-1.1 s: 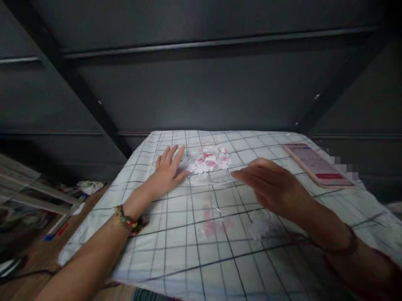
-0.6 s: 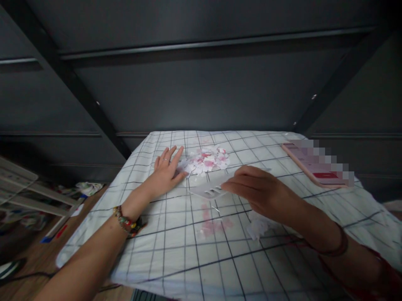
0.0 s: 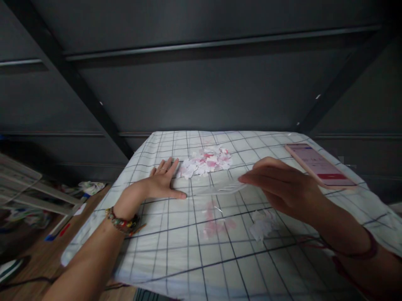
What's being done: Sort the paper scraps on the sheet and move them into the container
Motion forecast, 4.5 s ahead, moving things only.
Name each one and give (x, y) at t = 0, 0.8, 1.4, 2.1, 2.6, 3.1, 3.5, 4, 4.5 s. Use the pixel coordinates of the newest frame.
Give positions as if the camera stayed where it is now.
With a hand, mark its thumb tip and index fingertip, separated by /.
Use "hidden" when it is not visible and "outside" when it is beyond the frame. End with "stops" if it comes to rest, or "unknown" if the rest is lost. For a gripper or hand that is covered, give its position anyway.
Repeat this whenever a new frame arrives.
translucent white plastic comb: (226, 186) (230, 169) (223, 173) (226, 173) (217, 174) (215, 173) (218, 176) (217, 175) (222, 175)
left hand: (186, 199)/(177, 161) (192, 194)/(178, 158) (190, 195)/(173, 163) (190, 196)/(174, 163) (190, 197)/(172, 164) (188, 196)/(171, 164) (189, 191)/(172, 162) (192, 178)/(173, 155) (186, 175)/(172, 154)
right hand: (263, 179)/(240, 186) (264, 170)/(238, 171) (254, 171)/(234, 176) (259, 173)/(236, 176) (243, 176)/(223, 177) (233, 180)/(221, 179) (242, 180)/(226, 182) (244, 176)/(224, 179) (253, 175)/(231, 178)

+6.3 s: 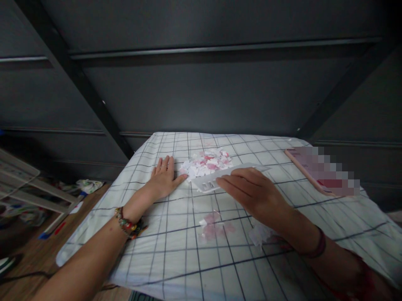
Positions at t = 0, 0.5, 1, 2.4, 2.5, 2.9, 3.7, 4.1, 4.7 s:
translucent white plastic comb: (215, 179) (219, 180) (216, 180) (238, 186) (239, 178) (240, 176) (241, 177) (245, 177) (246, 174)
clump of white paper scraps: hidden hidden hidden (211, 193) (213, 193) (217, 194) (219, 198) (222, 201) (231, 204)
right hand: (231, 186)/(220, 186) (236, 185)/(225, 186) (230, 187)/(219, 185) (266, 177)/(247, 187) (268, 174)/(248, 181) (270, 172)/(251, 179) (268, 171)/(251, 177) (275, 169)/(256, 176) (273, 170)/(256, 177)

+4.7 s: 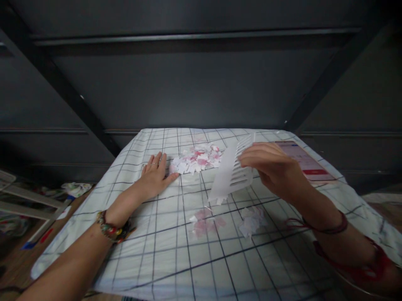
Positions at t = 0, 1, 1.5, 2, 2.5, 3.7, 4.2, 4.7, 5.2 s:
translucent white plastic comb: (232, 168) (261, 175) (264, 178) (263, 189) (220, 171) (213, 173) (201, 176) (199, 179) (199, 179)
clump of white paper scraps: (219, 200) (249, 211) (255, 206) (255, 209) hidden hidden hidden hidden hidden
left hand: (178, 173)/(165, 155) (191, 198)/(204, 178) (190, 186)/(199, 174) (189, 184)/(197, 174) (178, 167)/(178, 154) (172, 166)/(167, 152) unknown
right hand: (259, 163)/(242, 171) (285, 162)/(267, 174) (296, 162)/(276, 170) (293, 173)/(272, 184) (254, 171)/(229, 172) (248, 172)/(223, 176) (229, 178)/(212, 178) (219, 182)/(206, 182) (212, 187)/(203, 185)

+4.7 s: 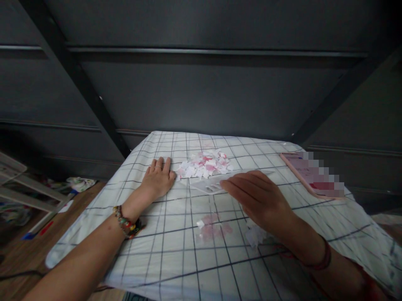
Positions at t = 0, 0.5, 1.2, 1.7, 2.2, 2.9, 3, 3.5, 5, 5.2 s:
translucent white plastic comb: (214, 184) (214, 183) (225, 188) (224, 191) (214, 177) (224, 172) (223, 173) (226, 174) (248, 173) (243, 176)
small cluster of white paper scraps: hidden hidden hidden hidden hidden (204, 177) (204, 176) (207, 179) (222, 185) (223, 185)
left hand: (172, 172)/(171, 158) (181, 173)/(170, 157) (185, 190)/(184, 164) (183, 191)/(176, 163) (187, 189)/(176, 164) (192, 194)/(190, 164) (193, 196)/(197, 170) (194, 189)/(200, 185) stops
right hand: (233, 188)/(220, 187) (226, 192)/(216, 190) (257, 185)/(235, 189) (264, 189)/(240, 194) (235, 184)/(220, 182) (252, 174)/(233, 172) (253, 175)/(234, 174) (256, 176)/(233, 175) (286, 177)/(258, 175) (277, 177)/(253, 177)

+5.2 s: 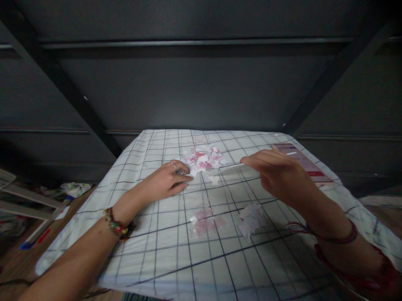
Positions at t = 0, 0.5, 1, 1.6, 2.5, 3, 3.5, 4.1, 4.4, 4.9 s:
translucent white plastic comb: (232, 169) (235, 171) (241, 176) (235, 168) (252, 175) (254, 181) (286, 162) outside (350, 224) (345, 245)
small cluster of white paper scraps: (214, 180) (215, 182) (218, 187) (218, 186) (236, 194) (255, 206) hidden hidden hidden hidden
left hand: (187, 184)/(194, 181) (187, 184)/(195, 181) (188, 184)/(195, 182) (188, 184)/(197, 182) (194, 194)/(205, 187) (196, 197)/(205, 189) (205, 201)/(213, 194) (220, 243)/(240, 226) (221, 237)/(235, 221) (216, 236)/(229, 217)
right hand: (265, 168)/(242, 169) (269, 168)/(246, 170) (277, 169)/(252, 175) (268, 167)/(245, 169) (283, 160)/(261, 169) (287, 165)/(263, 173) (315, 151)/(291, 156) outside outside/(358, 225) outside/(354, 234)

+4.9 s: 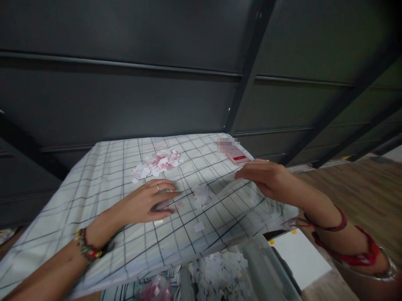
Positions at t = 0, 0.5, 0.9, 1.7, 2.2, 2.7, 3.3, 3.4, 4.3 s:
translucent white plastic comb: (230, 188) (224, 200) (219, 204) (163, 166) (170, 165) (173, 163) (173, 172) (173, 168) (164, 167)
square white paper scrap: (199, 227) (199, 227) (198, 210) hidden hidden hidden hidden hidden hidden
left hand: (171, 212)/(180, 196) (171, 213)/(178, 197) (170, 212)/(177, 195) (126, 170)/(122, 162) (141, 175)/(128, 163) unknown
right hand: (254, 178)/(232, 181) (248, 187)/(222, 190) (243, 189)/(217, 190) (179, 156)/(165, 158) (187, 159)/(177, 164) (193, 157)/(181, 162) (190, 163)/(178, 168) (191, 161)/(180, 166) (181, 161)/(172, 164)

